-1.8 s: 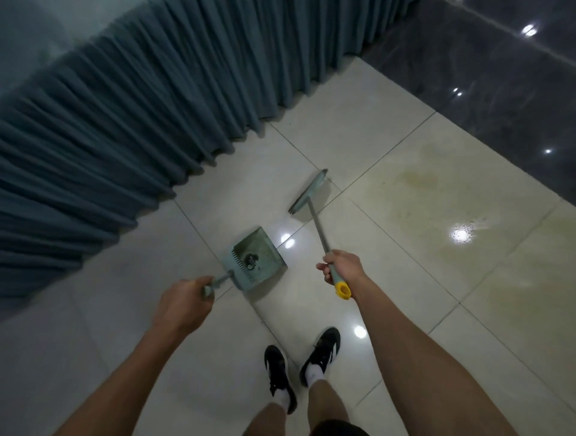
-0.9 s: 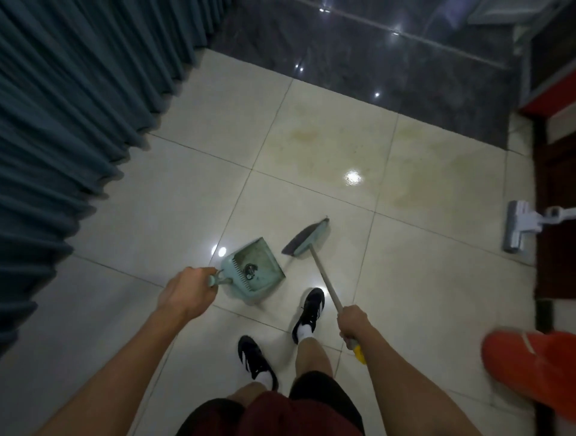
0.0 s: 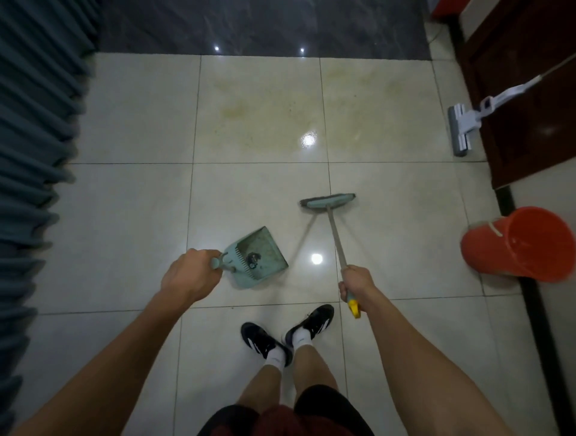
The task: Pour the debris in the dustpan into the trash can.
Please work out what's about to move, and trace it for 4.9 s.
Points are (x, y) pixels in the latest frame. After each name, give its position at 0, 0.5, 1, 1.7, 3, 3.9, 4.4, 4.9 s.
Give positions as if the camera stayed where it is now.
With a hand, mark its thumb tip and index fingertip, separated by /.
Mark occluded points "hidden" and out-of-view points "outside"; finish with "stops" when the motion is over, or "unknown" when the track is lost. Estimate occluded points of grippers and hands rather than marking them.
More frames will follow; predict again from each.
green long-handled dustpan: (252, 259) (272, 253) (274, 241) (261, 242) (248, 233) outside outside outside
green broom with yellow tip: (337, 238) (330, 259) (356, 233) (305, 261) (304, 265) (558, 351) outside outside
left hand: (216, 264)/(218, 271) (236, 252)/(240, 257) (234, 239)/(231, 246) (229, 233)/(231, 239) (218, 238)/(224, 238) (545, 211)/(544, 211) outside outside
right hand: (347, 274)/(338, 276) (341, 307)/(333, 314) (369, 290)/(367, 277) (332, 316)/(327, 310) (313, 338)/(315, 319) (538, 392)/(536, 390) outside outside

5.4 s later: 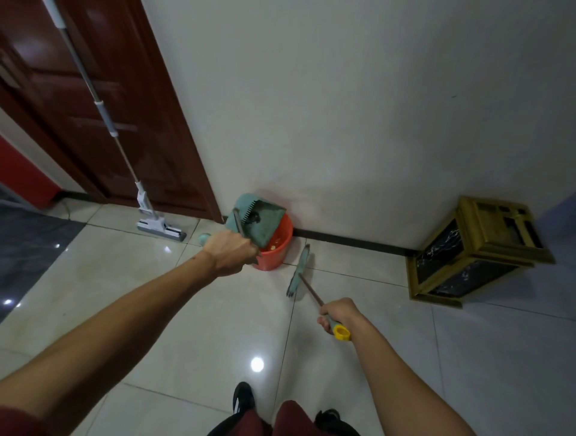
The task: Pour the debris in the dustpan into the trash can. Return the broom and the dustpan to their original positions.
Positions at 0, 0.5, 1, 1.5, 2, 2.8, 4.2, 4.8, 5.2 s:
green long-handled dustpan: (254, 220) (285, 211) (317, 247) (316, 255) (312, 251) (316, 250) (318, 250) (312, 245) (322, 253)
green broom with yellow tip: (312, 291) (357, 287) (380, 288) (363, 257) (351, 238) (346, 230) (328, 257) (323, 240) (324, 223)
left hand: (241, 254)/(247, 252) (278, 225)/(282, 221) (316, 245)/(321, 241) (309, 232)/(312, 227) (309, 219)/(314, 218) (323, 241)/(324, 234) (323, 271)/(336, 259) (325, 243)/(328, 234) (330, 223)/(330, 218)
right hand: (324, 316)/(323, 317) (372, 315)/(370, 315) (396, 316)/(397, 318) (379, 272)/(378, 270) (363, 242)/(364, 247) (355, 234)/(354, 240) (354, 252)/(351, 261) (361, 245)/(360, 250) (362, 227)/(360, 229)

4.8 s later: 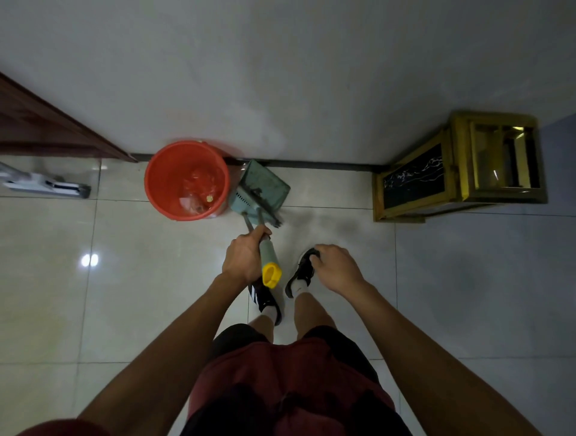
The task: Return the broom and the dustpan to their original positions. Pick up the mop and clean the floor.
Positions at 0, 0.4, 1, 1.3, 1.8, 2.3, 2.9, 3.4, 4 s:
green long-handled dustpan: (259, 191) (273, 200) (276, 193) (272, 182) (250, 194) stops
green broom with yellow tip: (264, 229) (262, 205) (270, 178) (264, 160) (106, 209) stops
left hand: (264, 253)/(267, 234) (266, 225)/(267, 212) (272, 189)/(271, 181) (268, 168)/(261, 158) (236, 194)/(234, 192) (90, 326)/(87, 307) outside outside outside
right hand: (315, 255)/(315, 254) (316, 222)/(314, 218) (331, 198)/(328, 199) (335, 187)/(331, 189) (295, 220)/(287, 208) (160, 296)/(157, 276) (24, 267)/(28, 251) outside outside

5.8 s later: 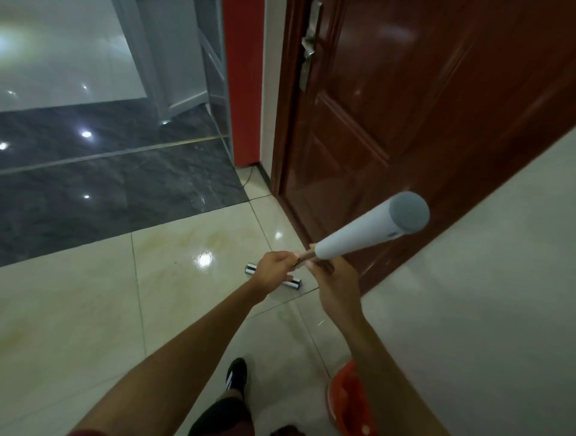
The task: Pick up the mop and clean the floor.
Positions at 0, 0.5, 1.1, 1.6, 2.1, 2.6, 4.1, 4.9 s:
white sponge mop with metal pole: (301, 258) (281, 331) (272, 370) (269, 383) (264, 392) (215, 410) outside outside
left hand: (297, 253)/(302, 263) (276, 329)/(274, 319) (270, 377)/(263, 365) (271, 372)/(264, 376) (266, 394)/(256, 380) (215, 427)/(207, 424) outside outside
right hand: (310, 261)/(311, 256) (279, 387)/(274, 354) (254, 431)/(264, 399) (252, 431)/(258, 420) outside outside outside outside

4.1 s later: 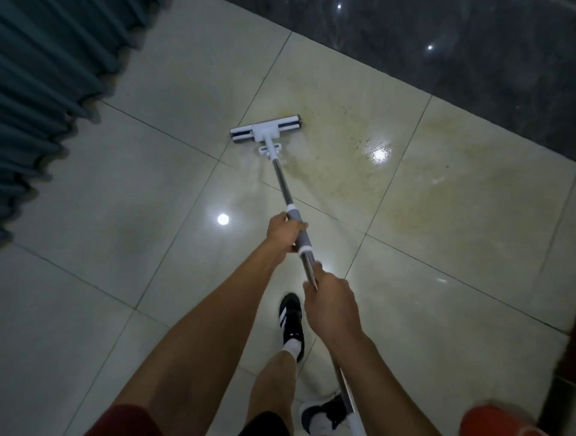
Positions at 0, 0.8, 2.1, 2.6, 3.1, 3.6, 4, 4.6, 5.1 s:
white sponge mop with metal pole: (299, 229) (298, 309) (188, 288) (168, 209) (185, 110) outside outside (171, 106) (134, 214)
left hand: (307, 228)/(298, 221) (306, 303)/(303, 298) (202, 292)/(207, 281) (183, 221)/(187, 220) (200, 129)/(203, 131) (210, 22)/(209, 9) (218, 20)/(219, 17) (187, 128)/(191, 125) (153, 227)/(170, 211)
right hand: (308, 276)/(317, 259) (312, 388)/(309, 361) (167, 365)/(183, 330) (138, 267)/(153, 245) (161, 147)/(179, 132) (175, 12)/(189, 12) (174, 9)/(191, 5) (116, 132)/(137, 124) (52, 257)/(88, 242)

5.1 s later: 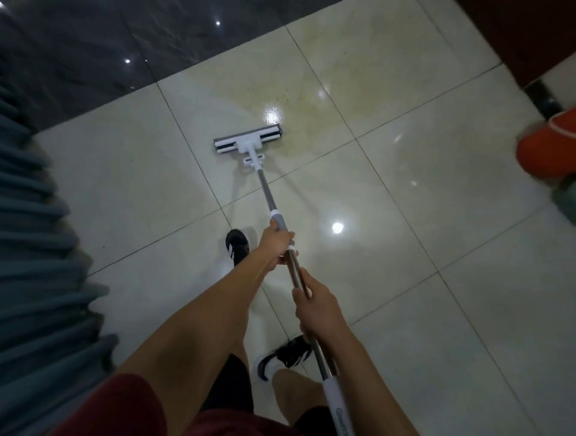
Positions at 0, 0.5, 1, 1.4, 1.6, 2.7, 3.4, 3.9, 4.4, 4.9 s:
white sponge mop with metal pole: (283, 230) (262, 164) (218, 47) (203, 34) (205, 60) (307, 275) (294, 141) (295, 43) outside outside
left hand: (292, 236)/(282, 222) (273, 172)/(260, 163) (228, 59)/(226, 62) (215, 50)/(213, 46) (216, 77)/(213, 72) (314, 281)/(309, 266) (302, 153)/(298, 148) (303, 59)/(299, 59) outside (352, 15)/(346, 22)
right hand: (297, 286)/(296, 262) (272, 202)/(271, 187) (221, 65)/(223, 60) (207, 59)/(208, 47) (210, 89)/(212, 73) (305, 341)/(313, 309) (291, 176)/(298, 162) (296, 61)/(300, 56) outside (372, 7)/outside

